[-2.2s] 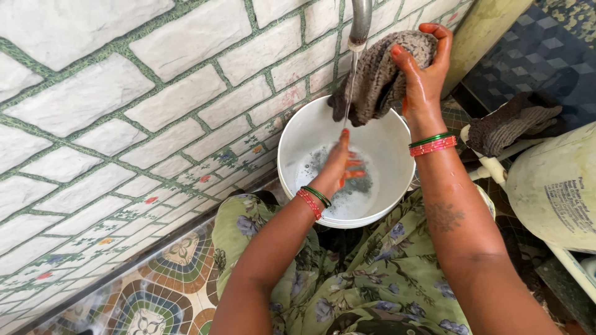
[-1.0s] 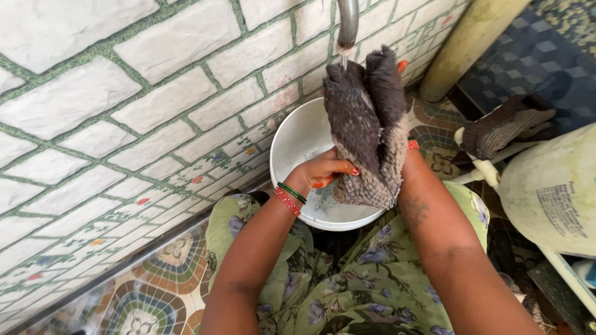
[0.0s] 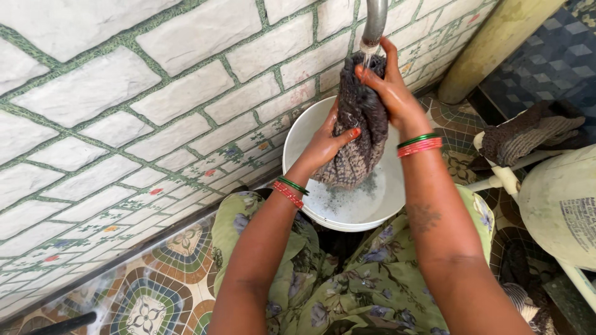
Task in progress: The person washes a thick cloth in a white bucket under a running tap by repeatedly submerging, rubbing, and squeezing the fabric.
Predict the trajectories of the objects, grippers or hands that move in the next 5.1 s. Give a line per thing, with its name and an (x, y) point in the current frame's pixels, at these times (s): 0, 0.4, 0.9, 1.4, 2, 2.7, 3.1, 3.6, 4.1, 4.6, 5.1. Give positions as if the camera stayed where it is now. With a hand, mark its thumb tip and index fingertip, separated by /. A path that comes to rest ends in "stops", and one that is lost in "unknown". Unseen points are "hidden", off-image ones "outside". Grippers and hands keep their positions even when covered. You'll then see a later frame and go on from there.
grey-brown knitted cloth with dark end: (358, 121) (357, 122) (378, 96) (406, 75) (341, 111) (344, 117) (355, 117) (369, 114) (373, 120) (368, 123) (365, 113)
left hand: (361, 130)/(342, 91) (362, 134)/(333, 88) (322, 128)/(351, 138) (324, 114)/(338, 93) (331, 126)/(318, 91) (329, 123)/(312, 97) (334, 114)/(317, 111) (343, 107)/(328, 106) (351, 124)/(341, 110) (348, 131)/(336, 111) (336, 125)/(320, 105)
right hand: (358, 74)/(382, 41) (353, 79)/(370, 58) (407, 59)/(419, 32) (494, 30)/(482, 5) (378, 83)/(359, 89) (380, 82)/(371, 85) (360, 78)/(380, 62) (387, 91)/(402, 80) (386, 101)/(403, 92) (387, 94)/(401, 85) (412, 65)/(412, 70)

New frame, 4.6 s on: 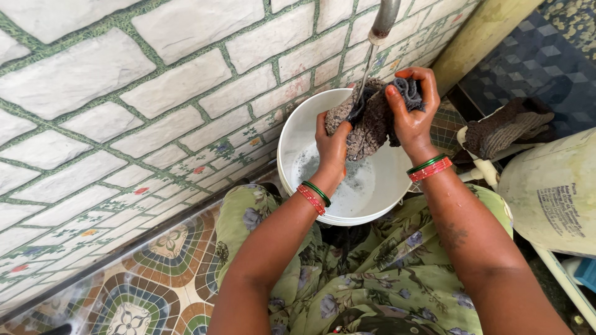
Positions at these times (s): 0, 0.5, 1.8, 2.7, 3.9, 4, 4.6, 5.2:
grey-brown knitted cloth with dark end: (369, 116) (364, 107) (349, 124) (349, 125) (364, 121) (363, 119) (359, 116) (357, 105)
left hand: (348, 125)/(334, 106) (337, 119)/(319, 99) (344, 131)/(324, 118) (342, 128)/(328, 123) (357, 149)/(367, 131) (356, 144)/(364, 123) (352, 116)/(350, 97) (356, 115)/(350, 89)
right hand: (390, 86)/(403, 78) (409, 59)/(409, 64) (348, 76)/(359, 68) (330, 94)/(342, 80) (371, 92)/(366, 96) (371, 92)/(366, 98) (367, 98)/(367, 98) (380, 78)/(372, 86)

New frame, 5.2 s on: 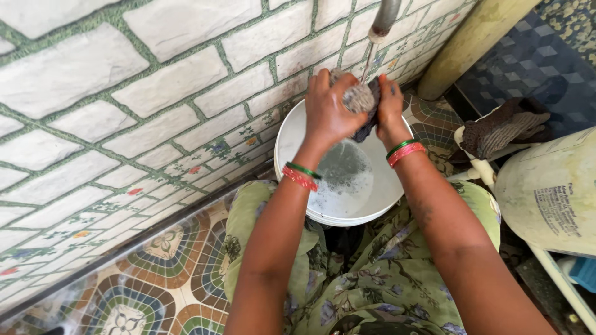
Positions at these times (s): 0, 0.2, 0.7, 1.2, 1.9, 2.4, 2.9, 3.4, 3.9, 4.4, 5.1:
grey-brown knitted cloth with dark end: (361, 102) (366, 98) (355, 120) (349, 123) (398, 98) (399, 92) (386, 95) (351, 127) (381, 112) (508, 68) outside
left hand: (362, 113)/(356, 86) (380, 138)/(387, 115) (368, 157)/(374, 150) (374, 166)/(378, 153) (362, 101)/(341, 91) (353, 88)/(331, 90) (392, 135)/(387, 107) (374, 170)/(385, 159) (386, 165)/(381, 130) (397, 146)/(386, 124) (407, 140)/(400, 133)
right hand: (384, 77)/(376, 84) (380, 64)/(372, 61) (350, 74)/(352, 73) (341, 88)/(347, 84) (419, 45)/(423, 48) (429, 38)/(434, 43) (403, 58)/(395, 59) (345, 87)/(348, 87) (390, 66)/(392, 63) (541, 34)/(548, 30) (465, 156)/(477, 144)

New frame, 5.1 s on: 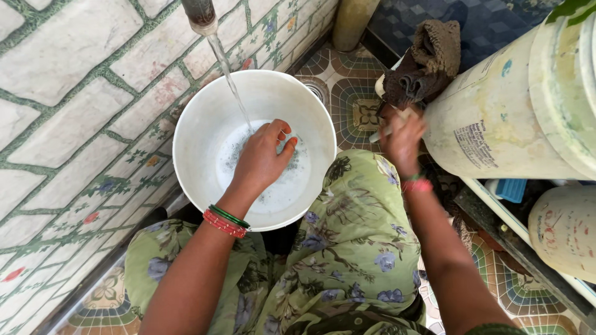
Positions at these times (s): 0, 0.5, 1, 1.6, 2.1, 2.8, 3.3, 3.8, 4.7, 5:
beige and dark brown cloth with white stripe: (429, 248) (429, 248) (416, 209) (422, 97) (300, 131) (255, 163) (254, 142) (246, 188) (250, 194) (252, 168)
left hand: (293, 141)/(286, 134) (289, 130)/(282, 127) (288, 127)/(285, 122) (304, 129)/(296, 126) (272, 111)/(273, 105) (216, 96)/(244, 89) (231, 118)/(233, 111) (210, 96)/(228, 99) (215, 86)/(233, 93) (241, 96)/(256, 106)
right hand: (382, 126)/(391, 112) (422, 225)/(447, 225) (408, 212)/(427, 196) (439, 86)/(480, 46) (313, 117)/(344, 81) (258, 111)/(258, 98) (238, 71)/(239, 78) (191, 113)/(215, 122) (198, 119)/(211, 123) (225, 66)/(242, 90)

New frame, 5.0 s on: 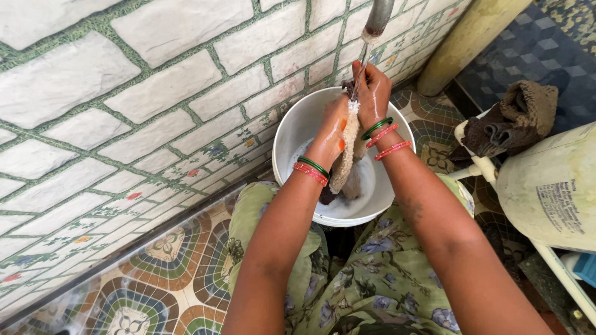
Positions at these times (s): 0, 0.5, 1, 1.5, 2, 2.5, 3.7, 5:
beige and dark brown cloth with white stripe: (345, 154) (345, 154) (338, 141) (342, 128) (344, 147) (345, 149) (341, 140) (352, 147)
left hand: (347, 92)/(356, 103) (345, 93)/(354, 102) (338, 95)/(341, 94) (337, 86)/(333, 94) (339, 87)/(351, 91) (345, 82)/(352, 97) (329, 68)/(319, 98) (342, 90)/(356, 97)
right hand: (352, 61)/(357, 84) (351, 59)/(351, 79) (346, 88)/(348, 90) (375, 50)/(376, 63) (352, 62)/(351, 86) (357, 60)/(355, 80) (343, 103)/(338, 90) (351, 64)/(356, 85)

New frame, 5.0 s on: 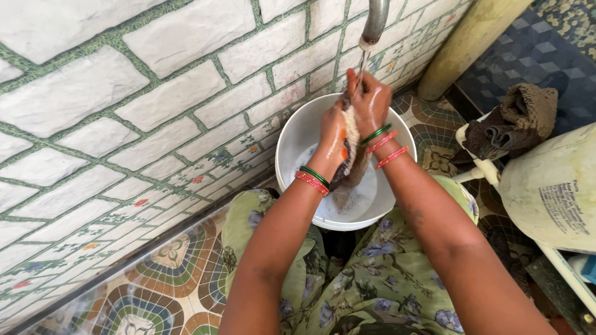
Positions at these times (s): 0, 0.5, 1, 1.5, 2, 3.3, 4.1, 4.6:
beige and dark brown cloth with white stripe: (350, 151) (349, 146) (356, 143) (344, 140) (348, 127) (333, 142) (344, 152) (348, 144)
left hand: (340, 96)/(353, 103) (338, 93)/(349, 101) (353, 87)/(360, 105) (350, 106)/(344, 93) (330, 84)/(326, 91) (327, 84)/(327, 80) (333, 91)/(350, 98) (342, 91)/(354, 105)
right hand: (349, 70)/(353, 90) (345, 75)/(352, 94) (355, 76)/(354, 94) (349, 109)/(355, 99) (362, 77)/(364, 70) (329, 122)/(333, 102) (340, 76)/(349, 85) (347, 72)/(360, 82)

